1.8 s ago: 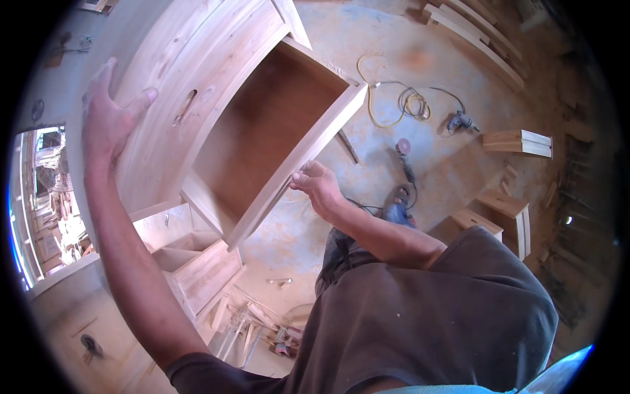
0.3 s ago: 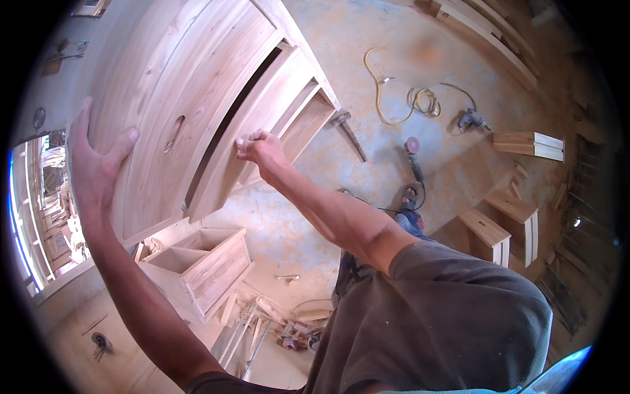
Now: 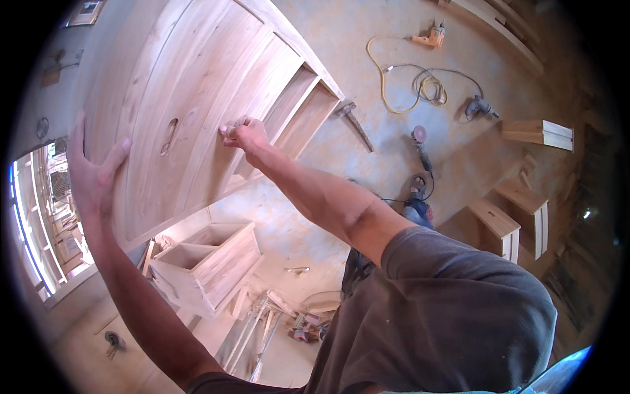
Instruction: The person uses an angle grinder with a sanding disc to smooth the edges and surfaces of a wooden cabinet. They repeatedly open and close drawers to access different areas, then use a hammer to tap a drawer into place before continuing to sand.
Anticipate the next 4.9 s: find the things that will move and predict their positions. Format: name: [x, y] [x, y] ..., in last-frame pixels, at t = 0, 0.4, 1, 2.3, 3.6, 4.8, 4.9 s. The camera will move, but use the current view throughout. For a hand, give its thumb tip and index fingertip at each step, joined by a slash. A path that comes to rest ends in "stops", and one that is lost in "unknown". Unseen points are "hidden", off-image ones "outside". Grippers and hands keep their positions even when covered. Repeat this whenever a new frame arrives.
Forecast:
left hand: [122, 142]/[84, 116] [116, 146]/[91, 124] [89, 146]/[69, 151] [81, 139]/[67, 160] [82, 183]/[68, 207] [115, 203]/[83, 182] [114, 202]/[84, 178]
right hand: [223, 130]/[231, 128] [252, 150]/[249, 146] [384, 220]/[384, 220] [385, 196]/[380, 195] [385, 201]/[380, 200] [253, 129]/[251, 121] [248, 120]/[248, 114]

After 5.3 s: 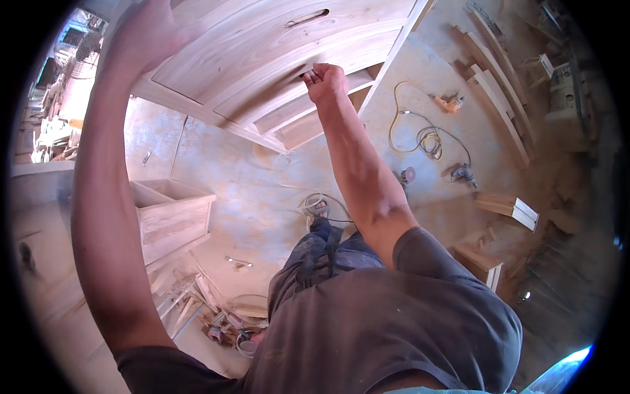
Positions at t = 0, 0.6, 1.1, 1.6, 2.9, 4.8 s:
wooden drawer with slot handle: [303, 77] [331, 126] [328, 87] [302, 76] [307, 71] [325, 100]
left hand: [194, 30]/outside [188, 26]/outside [200, 24]/outside [195, 28]/outside [178, 18]/outside [230, 54]/[204, 20]
right hand: [316, 65]/[316, 64] [382, 172]/[377, 166] [353, 102]/[342, 100] [320, 65]/[314, 65] [314, 68]/[313, 64] [364, 193]/[360, 185]

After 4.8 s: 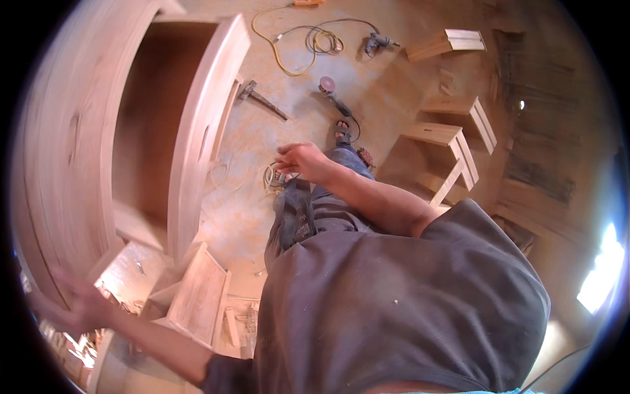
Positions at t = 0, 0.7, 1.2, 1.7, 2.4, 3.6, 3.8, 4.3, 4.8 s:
angle grinder with orange sanding disc: [335, 98] [332, 103] [327, 100] [354, 110] [335, 103] [227, 226] [246, 176] [280, 75] [223, 200]
left hand: [72, 241]/[45, 256] [148, 213]/[141, 229] [154, 227]/[148, 239] [324, 135]/[286, 132] [293, 159]/[337, 120] [207, 246]/[221, 216] [223, 184]/[237, 165] [258, 81]/[271, 74] [196, 232]/[210, 208]
right hand: [283, 156]/[276, 150] [340, 117]/[344, 117] [334, 116]/[338, 114] [379, 139]/[362, 139] [379, 190]/[333, 174] [265, 267]/[239, 244] [277, 226]/[249, 202] [303, 134]/[288, 131] [246, 263]/[234, 241]

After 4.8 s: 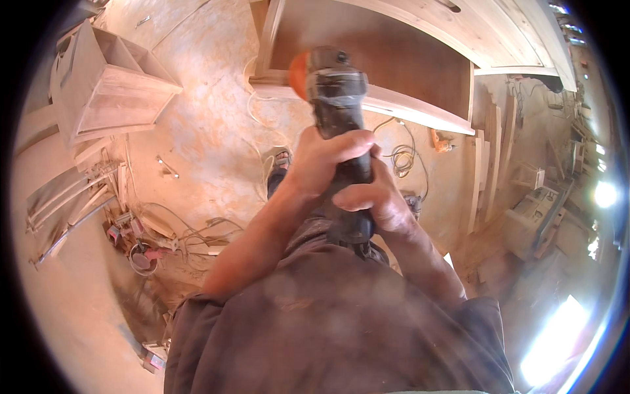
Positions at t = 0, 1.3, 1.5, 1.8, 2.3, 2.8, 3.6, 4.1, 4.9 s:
angle grinder with orange sanding disc: [342, 138] [449, 164] [467, 171] [417, 157] [484, 180] [444, 163] [337, 142] [337, 144] [474, 178]
left hand: [363, 134]/[367, 140] [463, 169]/[459, 175] [479, 174]/[474, 182] [434, 157]/[432, 149] [497, 183]/[490, 187] [463, 169]/[457, 172] [362, 140]/[364, 139] [361, 142]/[365, 145] [486, 179]/[480, 184]
right hand: [339, 195]/[331, 166] [440, 203]/[434, 179] [456, 203]/[447, 183] [418, 207]/[410, 161] [478, 209]/[464, 194] [440, 207]/[423, 186] [338, 201]/[324, 176] [343, 208]/[330, 168] [468, 205]/[458, 187]

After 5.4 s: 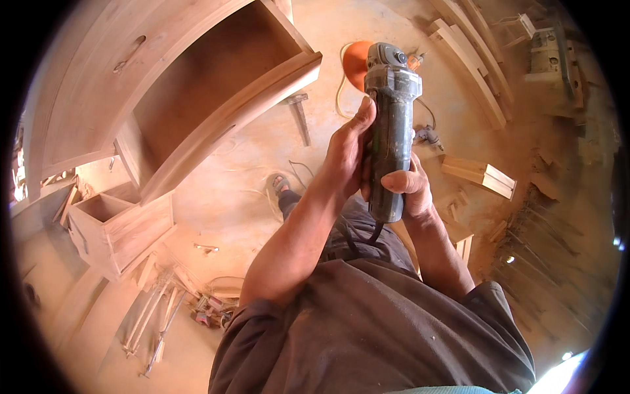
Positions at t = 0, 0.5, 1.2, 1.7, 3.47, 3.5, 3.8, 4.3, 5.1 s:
wooden drawer with slot handle: [217, 98] [217, 98] [201, 77] [201, 64] [189, 62] stops
angle grinder with orange sanding disc: [390, 126] [399, 153] [354, 196] [352, 182] [360, 171] [359, 167] [360, 172] stops
left hand: [361, 99]/[402, 113] [247, 135]/[260, 124] [193, 98]/[197, 90] [175, 77]/[184, 70] [272, 231]/[256, 218] [273, 230]/[257, 216] [279, 228]/[261, 214] [222, 187]/[200, 167] unknown
right hand: [392, 180]/[367, 151] [403, 191]/[381, 161] [358, 225]/[351, 206] [350, 215]/[342, 206] [360, 184]/[367, 179] [360, 184]/[367, 179] [355, 188]/[358, 187] [317, 189]/[316, 191] [223, 134]/[221, 124]

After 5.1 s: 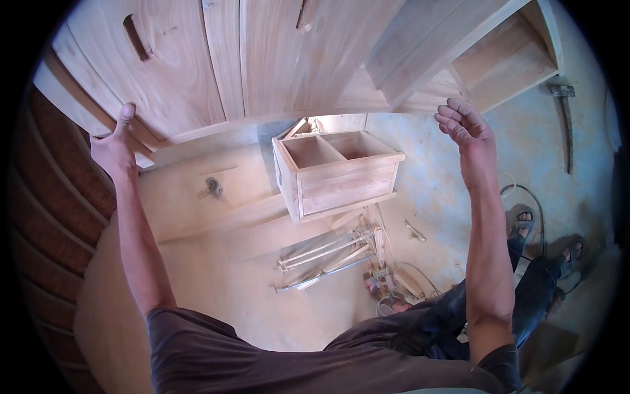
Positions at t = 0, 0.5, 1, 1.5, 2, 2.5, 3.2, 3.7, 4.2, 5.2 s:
wooden drawer with slot handle: [305, 49] [305, 49] [360, 10] [384, 8] [372, 88] [346, 101] [438, 251] [498, 285] [434, 241] [418, 214]
left hand: [130, 101]/[106, 108] [145, 105]/[125, 104] [147, 106]/[110, 96] [142, 111]/[114, 95] [139, 112]/[114, 95] [136, 112]/[108, 98] [128, 118]/[108, 100] [462, 330]/[471, 315] [430, 268]/[431, 253] [409, 238]/[412, 233]
right hand: [448, 120]/[448, 101] [350, 21]/[361, 8] outside [385, 26]/[383, 13] [436, 222]/[439, 184] [377, 143]/[413, 155] outside [506, 322]/[508, 323] [516, 340]/[514, 342] [483, 333]/[496, 329]

